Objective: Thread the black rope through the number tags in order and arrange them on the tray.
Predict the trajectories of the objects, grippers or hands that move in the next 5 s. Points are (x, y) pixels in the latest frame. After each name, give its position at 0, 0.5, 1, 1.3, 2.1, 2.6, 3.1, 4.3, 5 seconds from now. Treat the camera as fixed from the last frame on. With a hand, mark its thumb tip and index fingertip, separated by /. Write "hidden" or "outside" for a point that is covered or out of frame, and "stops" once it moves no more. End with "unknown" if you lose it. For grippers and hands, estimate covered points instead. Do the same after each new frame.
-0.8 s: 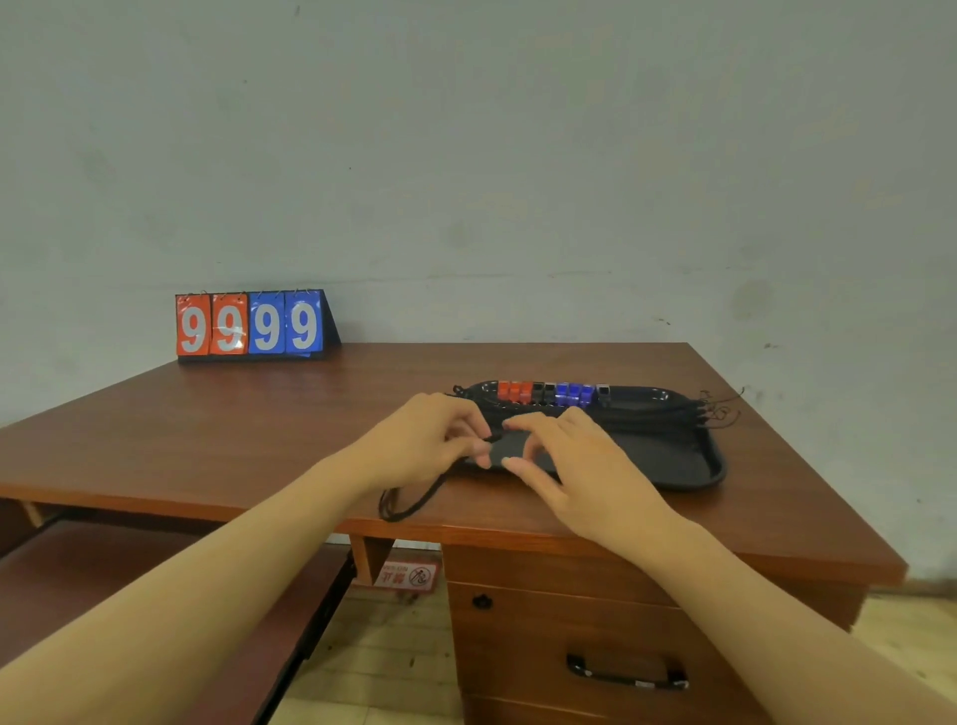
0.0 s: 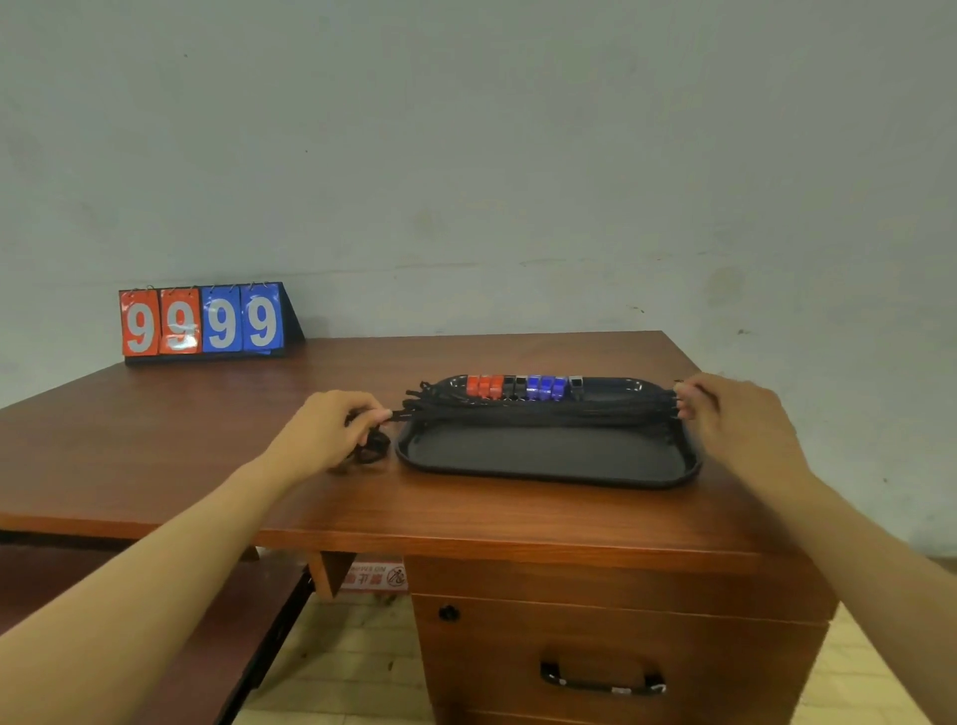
black rope lanyard: (371, 447) (371, 447) (371, 447) (364, 442) (401, 482) (419, 487) (507, 443) (544, 426) hidden
black tray with tags and ropes: (547, 438) (547, 438) (547, 438) (547, 438) (547, 438) (547, 438) (547, 438) (547, 438) (424, 444)
left hand: (385, 414)/(387, 421) (412, 397)/(410, 399) (371, 403)/(363, 399) (361, 464)/(351, 446) (451, 407)/(452, 422) (468, 422)/(472, 444) (497, 447)/(491, 483) (430, 415)/(379, 441) (278, 446)/(242, 478)
right hand: (687, 384)/(679, 405) (687, 401)/(686, 410) (698, 390)/(699, 397) (640, 415)/(636, 419) (439, 440)/(449, 425) (467, 451)/(468, 448) (531, 414)/(537, 453) (695, 396)/(706, 410) (591, 441)/(621, 468)

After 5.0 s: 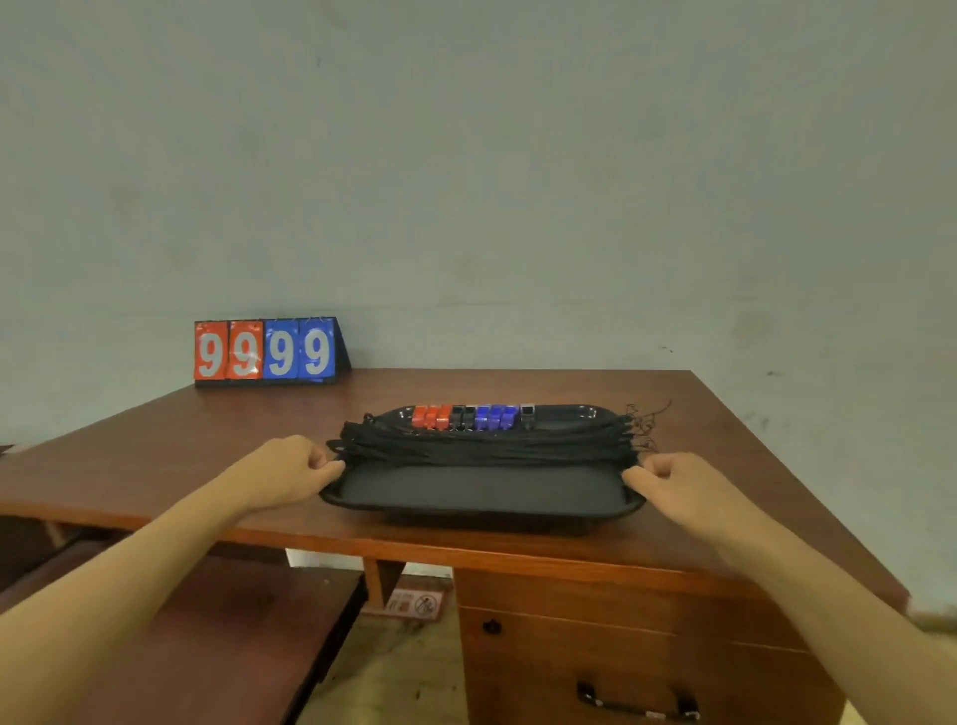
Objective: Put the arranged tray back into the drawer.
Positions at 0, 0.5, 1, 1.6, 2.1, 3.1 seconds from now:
black tray with tags and ropes: (486, 463) (135, 605) outside outside outside (228, 572)
wooden sliding drawer: (187, 635) (187, 635) (187, 635) (187, 635) (187, 635) (227, 597)
left hand: (344, 464)/(314, 491) outside outside outside outside (147, 602)/(185, 500)
right hand: (624, 470)/(651, 496) (339, 601)/(385, 621) outside outside outside (283, 624)/(283, 504)

